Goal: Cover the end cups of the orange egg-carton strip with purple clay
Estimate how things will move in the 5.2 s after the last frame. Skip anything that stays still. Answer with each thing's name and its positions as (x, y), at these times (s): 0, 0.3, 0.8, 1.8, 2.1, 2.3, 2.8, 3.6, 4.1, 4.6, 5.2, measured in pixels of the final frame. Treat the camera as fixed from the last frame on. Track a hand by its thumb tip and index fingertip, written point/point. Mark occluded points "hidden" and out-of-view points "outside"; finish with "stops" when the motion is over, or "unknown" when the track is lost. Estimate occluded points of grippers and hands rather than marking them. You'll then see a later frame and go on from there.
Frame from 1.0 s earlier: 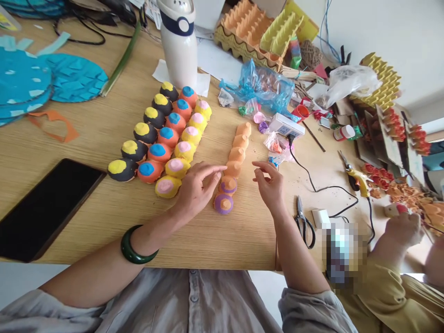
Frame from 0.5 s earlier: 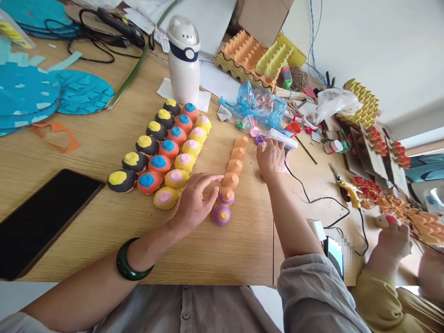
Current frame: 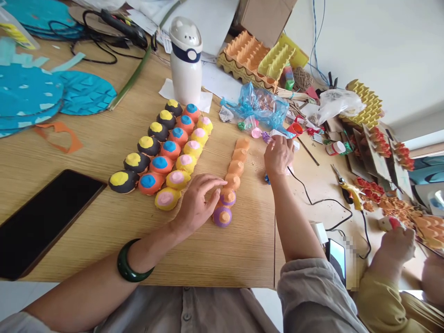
small clear bag of purple clay: (267, 138) (251, 166) (254, 182) (255, 180) (255, 181) (253, 183) (249, 182) (246, 183) (250, 188) (251, 194) (252, 189)
left hand: (218, 187)/(227, 184) (219, 186)/(228, 183) (247, 198)/(256, 189) (248, 192)/(248, 192) (250, 194)/(248, 193) (244, 191)/(244, 194) (237, 190)/(237, 194) (233, 190)/(234, 196) (243, 192)/(243, 196) (242, 184)/(243, 183) (240, 176)/(232, 187)
right hand: (272, 143)/(269, 140) (257, 162)/(258, 168) (260, 185)/(251, 192) (252, 190)/(247, 192) (250, 191)/(247, 193) (246, 192)/(245, 196) (243, 194)/(243, 191) (251, 192)/(249, 194) (250, 191)/(247, 189) (251, 189)/(249, 190) (255, 186)/(255, 192)

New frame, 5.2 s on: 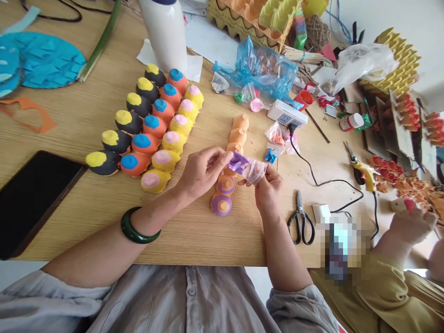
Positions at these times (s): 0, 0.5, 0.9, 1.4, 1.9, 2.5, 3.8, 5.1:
small clear bag of purple clay: (245, 166) (243, 166) (244, 165) (237, 173) (236, 176) (246, 164) (240, 173) (239, 177)
left hand: (233, 154)/(225, 167) (230, 158)/(218, 172) (227, 157)/(215, 171) (232, 154)/(223, 171) (231, 156)/(216, 174) (250, 183)/(244, 171) (229, 169)/(236, 168) (231, 176)/(235, 174)
right hand: (252, 165)/(253, 173) (247, 166)/(247, 178) (252, 166)/(252, 176) (245, 169)/(243, 178) (244, 171)/(242, 181) (248, 167)/(250, 172) (246, 170)/(252, 167) (248, 173)/(250, 169)

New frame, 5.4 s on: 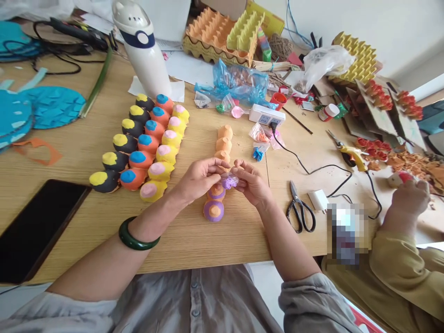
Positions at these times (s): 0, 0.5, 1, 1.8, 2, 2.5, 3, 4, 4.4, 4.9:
small clear bag of purple clay: (230, 181) (233, 190) (242, 172) (231, 167) (235, 172) (237, 165) (240, 164) (230, 164) stops
left hand: (221, 179)/(229, 167) (228, 187)/(238, 159) (232, 178)/(233, 147) (231, 171)/(223, 161) (234, 175)/(233, 162) (232, 167)/(234, 154) (231, 169)/(236, 160) (219, 158)/(218, 142) (222, 160)/(226, 150) (221, 159)/(224, 148)
right hand: (230, 169)/(237, 166) (228, 174)/(234, 168) (235, 164)/(240, 165) (231, 165)/(238, 164) (232, 167)/(240, 164) (237, 158)/(235, 164) (234, 164)/(235, 158) (237, 164)/(237, 157) (227, 170)/(232, 155) (225, 174)/(232, 157)

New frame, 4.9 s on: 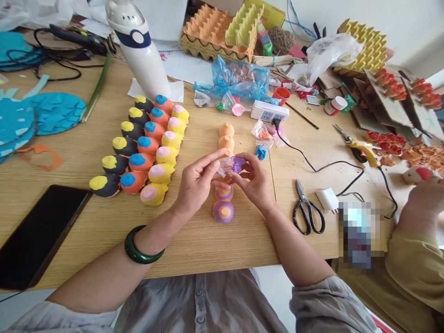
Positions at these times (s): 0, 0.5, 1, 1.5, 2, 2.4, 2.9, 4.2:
small clear bag of purple clay: (233, 166) (232, 168) (232, 169) (233, 172) (225, 170) (222, 171) (223, 164) (239, 164)
left hand: (222, 160)/(226, 148) (222, 163)/(223, 142) (225, 165)/(222, 141) (226, 165)/(216, 137) (228, 160)/(222, 147) (222, 157)/(212, 141) (213, 153)/(204, 135) (231, 161)/(227, 147)
right hand: (227, 174)/(233, 157) (233, 172)/(232, 163) (231, 173)/(235, 166) (235, 176)/(237, 169) (229, 174)/(230, 167) (231, 173)/(229, 170) (234, 168)/(232, 163) (235, 168)/(235, 159)

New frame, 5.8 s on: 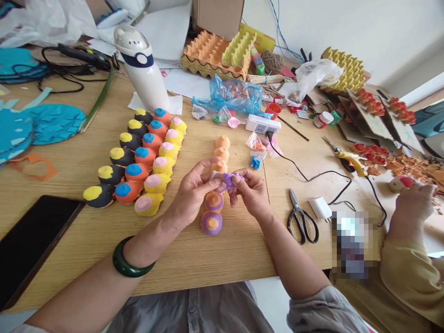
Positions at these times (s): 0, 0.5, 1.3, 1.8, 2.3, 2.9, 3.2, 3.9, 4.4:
small clear bag of purple clay: (228, 180) (227, 181) (227, 181) (225, 185) (228, 183) (222, 180) (215, 174) (219, 179) (213, 168)
small piece of purple clay: hidden hidden hidden hidden hidden hidden (245, 165) (234, 174) hidden
left hand: (224, 179)/(219, 160) (231, 183)/(209, 142) (228, 181)/(210, 146) (229, 185)/(214, 146) (225, 183)/(207, 147) (216, 177)/(203, 148) (208, 170)/(200, 145) (217, 174)/(213, 151) (206, 166)/(204, 145)
right hand: (232, 177)/(232, 180) (233, 178)/(228, 166) (232, 174)/(227, 169) (229, 174)/(222, 177) (237, 168)/(227, 174) (235, 173)/(233, 173) (242, 170)/(241, 160) (228, 178)/(228, 162) (245, 163)/(241, 166)

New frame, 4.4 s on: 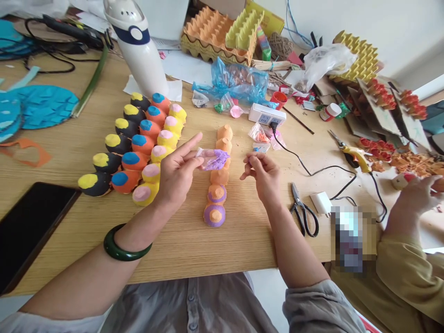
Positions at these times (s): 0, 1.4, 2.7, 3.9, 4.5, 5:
small clear bag of purple clay: (214, 159) (221, 162) (225, 168) (228, 175) stops
small piece of purple clay: hidden (247, 157) (248, 160) (236, 166) (239, 165) (233, 169)
left hand: (207, 156)/(205, 134) (218, 155)/(216, 142) (221, 159)/(211, 138) (228, 171)/(215, 139) (227, 171)/(218, 139) (221, 170)/(219, 140)
right hand: (248, 154)/(244, 157) (246, 159)/(243, 153) (252, 160)/(248, 151) (238, 165)/(231, 160) (243, 160)/(238, 157) (238, 165)/(230, 166)

